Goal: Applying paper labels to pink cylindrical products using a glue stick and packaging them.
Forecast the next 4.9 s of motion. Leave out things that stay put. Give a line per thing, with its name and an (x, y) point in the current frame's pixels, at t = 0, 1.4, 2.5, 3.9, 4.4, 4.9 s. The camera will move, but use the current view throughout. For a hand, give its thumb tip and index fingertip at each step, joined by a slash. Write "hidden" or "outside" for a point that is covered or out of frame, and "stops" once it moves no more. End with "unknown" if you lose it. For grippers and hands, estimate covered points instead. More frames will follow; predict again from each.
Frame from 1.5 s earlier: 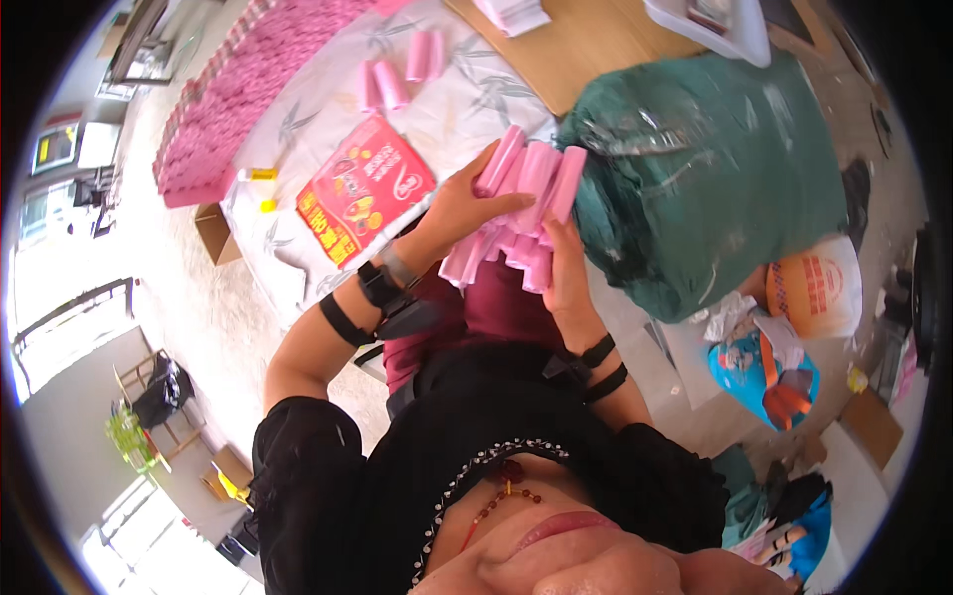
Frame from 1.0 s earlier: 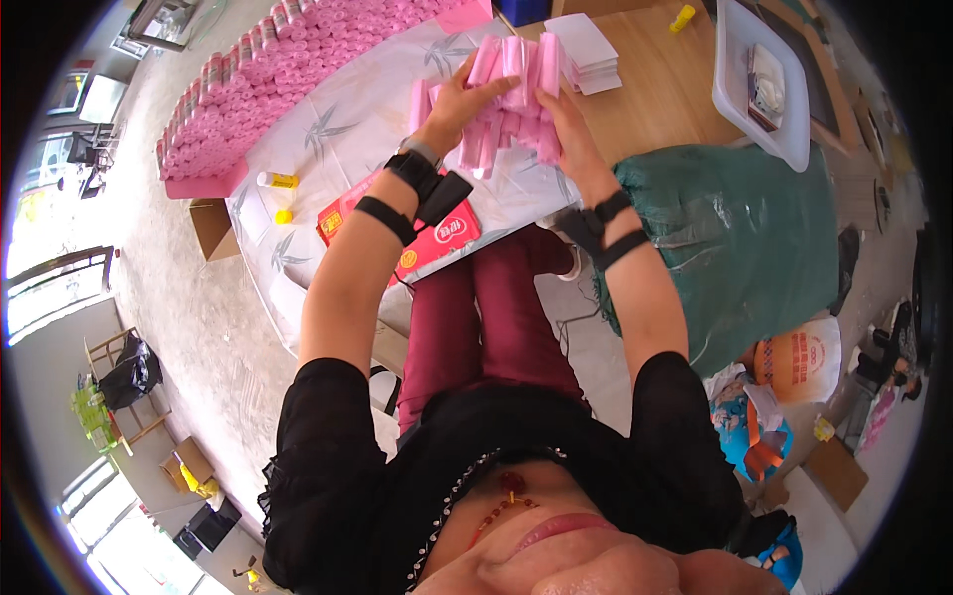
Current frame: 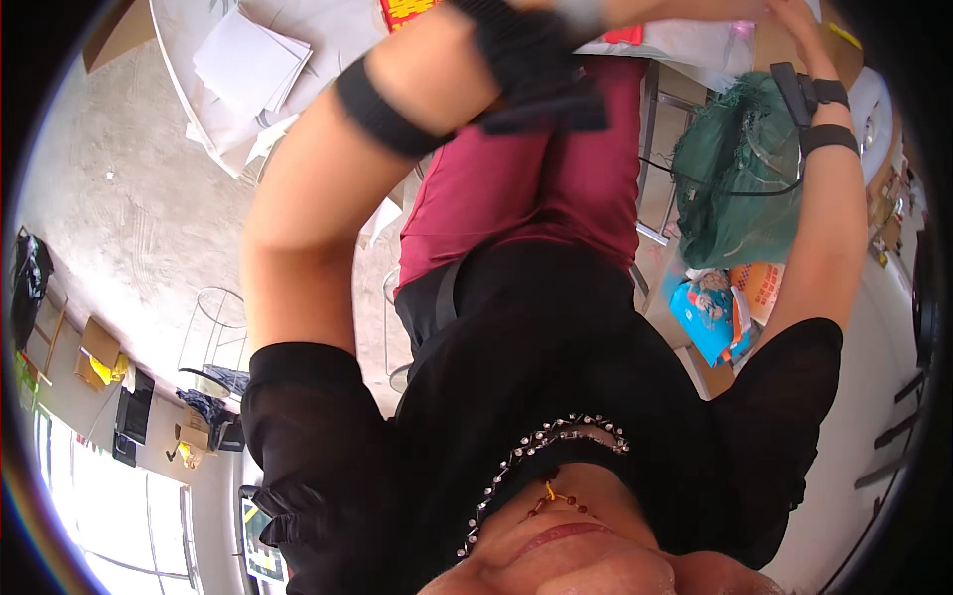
small stack of white paper labels: (250, 62) (250, 62) hidden (257, 52) (299, 64) (286, 60)
left hand: outside (492, 161)/(518, 137) (608, 262)/(624, 247) (324, 77)/(264, 56) (343, 99)/(292, 78) (253, 101)/(248, 90)
right hand: outside (743, 337)/(743, 316) (638, 248)/(644, 242) (318, 27)/(313, 2) (332, 32)/(353, 10) (325, 36)/(323, 19)

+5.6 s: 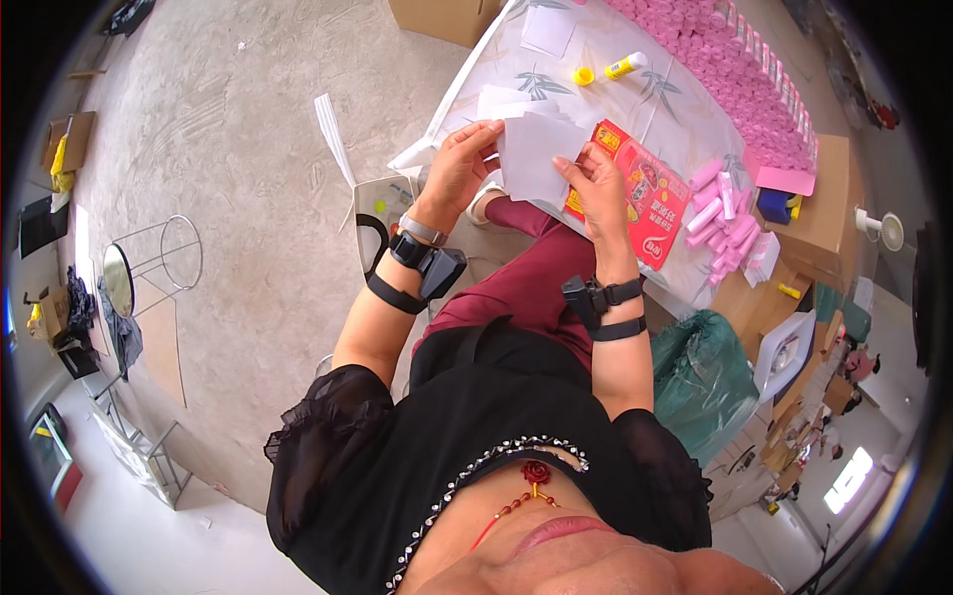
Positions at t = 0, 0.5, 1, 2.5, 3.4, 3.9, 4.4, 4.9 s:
small stack of white paper labels: (539, 156) (543, 153) (601, 168) (678, 285) (670, 288) stops
left hand: (494, 124)/(506, 127) (504, 119)/(510, 122) (531, 110)/(517, 95) (669, 270)/(672, 255) (655, 243)/(663, 244) stops
right hand: (554, 159)/(558, 149) (560, 159)/(564, 150) (612, 177)/(617, 163) (694, 287)/(696, 286) (688, 289)/(693, 283) (688, 288)/(702, 276) stops

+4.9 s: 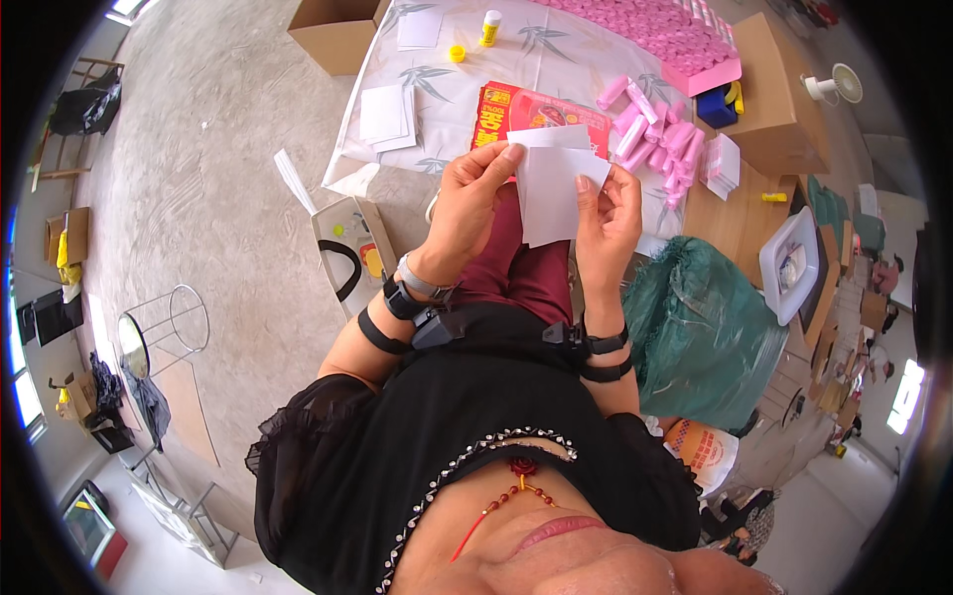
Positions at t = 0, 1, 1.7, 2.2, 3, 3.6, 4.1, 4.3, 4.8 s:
small stack of white paper labels: (555, 183) (548, 181) (551, 181) (544, 179) (531, 179) (511, 173) (515, 172) (518, 170) (549, 141)
single white paper label: (383, 113) (383, 113) (383, 113) (383, 113) (383, 113) (383, 113) (383, 117) (379, 113) (520, 183)
right hand: (580, 179)/(597, 164) (566, 183)/(583, 168) (572, 180)/(585, 165) (565, 182)/(591, 149) (548, 182)/(574, 149) (521, 169)/(523, 155) (523, 169)/(523, 162) (528, 167)/(528, 161) (556, 165)/(547, 165)

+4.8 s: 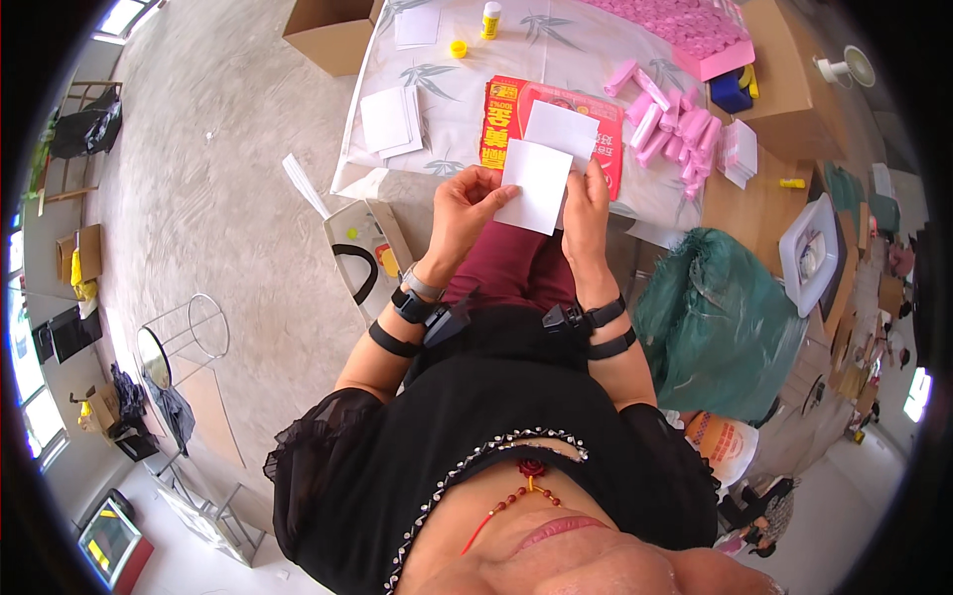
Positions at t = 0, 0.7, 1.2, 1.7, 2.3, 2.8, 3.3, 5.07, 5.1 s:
small stack of white paper labels: (561, 138) (561, 147) (551, 167) (547, 170) (546, 165) (543, 163) (590, 125) (541, 133) (542, 134)
left hand: (511, 189)/(505, 184) (519, 195)/(510, 165) (518, 197)/(508, 161) (523, 169)/(514, 148) (529, 148)/(536, 149) (526, 147)/(533, 146) (508, 159)/(508, 155) (530, 135)/(521, 126) (531, 136)/(522, 126)
right hand: (570, 163)/(561, 164) (588, 168)/(571, 164) (581, 165)/(564, 164) (568, 166)/(559, 173) (559, 163)/(555, 158) (557, 161)/(551, 156) (599, 137)/(605, 133) (548, 135)/(562, 122) (549, 134)/(564, 122)

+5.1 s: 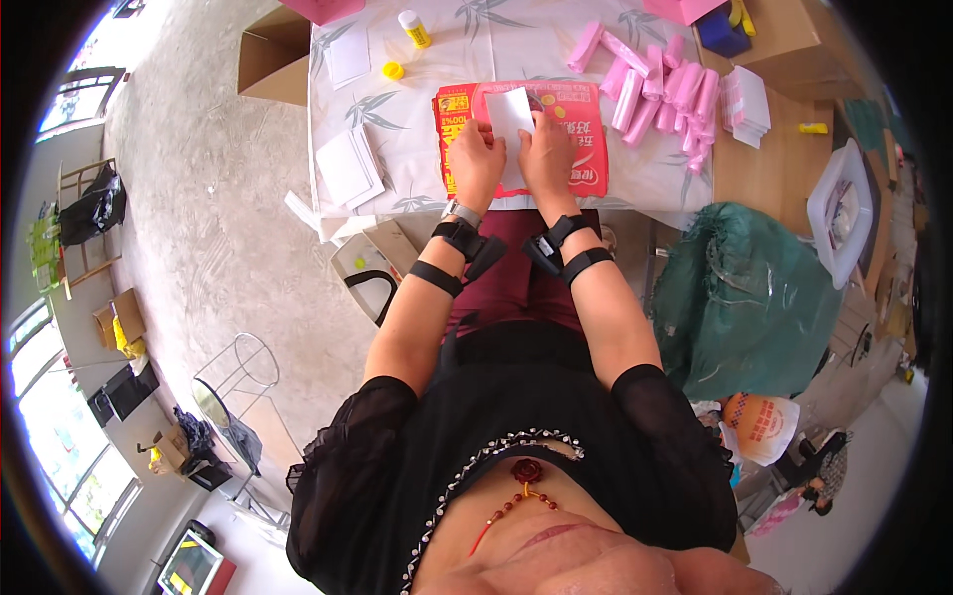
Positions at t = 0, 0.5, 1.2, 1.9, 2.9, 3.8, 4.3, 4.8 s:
yellow glue stick: (415, 30) (415, 30) (416, 33) (483, 118) (510, 118) (499, 121) (480, 112) (525, 107)
left hand: (500, 140)/(488, 131) (499, 141)/(485, 126) (423, 47)/(393, 25) (480, 131)/(473, 109) (507, 132)/(502, 114) (497, 134)/(495, 118) (481, 129)/(477, 112) (525, 124)/(521, 109)
right hand: (521, 131)/(534, 114) (515, 153)/(512, 140) (514, 165)/(511, 148) (511, 168)/(508, 153) stops

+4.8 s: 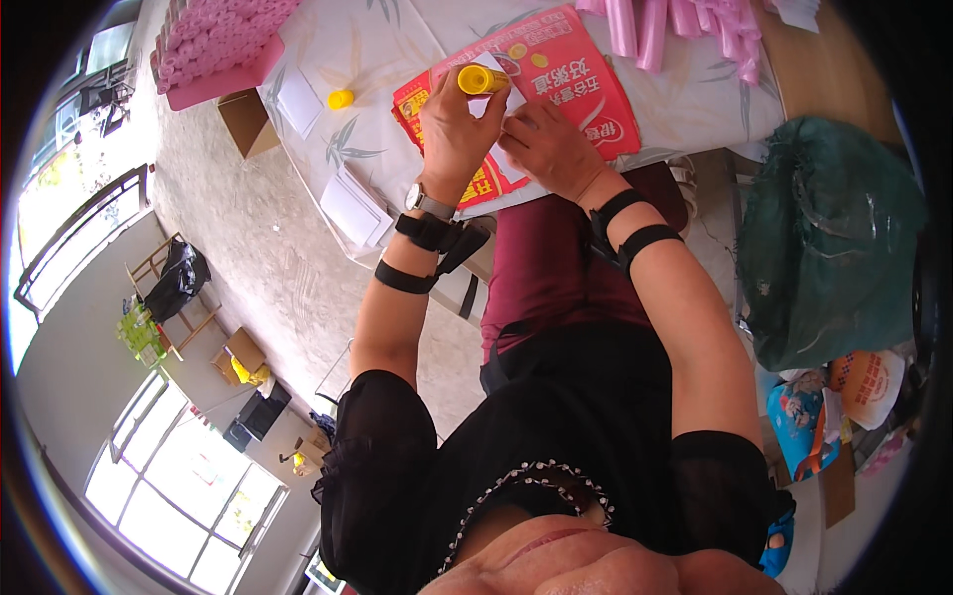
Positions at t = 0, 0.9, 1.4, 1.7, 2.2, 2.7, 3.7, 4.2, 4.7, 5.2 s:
yellow glue stick: (482, 80) (437, 111) (439, 96) (462, 69) (455, 67) (453, 60) (411, 90) (423, 97) (438, 98) (445, 90)
left hand: (504, 91)/(489, 77) (463, 112)/(445, 98) (467, 98)/(448, 85) (485, 80)/(467, 67) (480, 74)/(460, 67) (478, 65)/(454, 62) (444, 90)/(422, 86) (450, 99)/(428, 94) (462, 101)/(440, 93) (466, 93)/(444, 83)

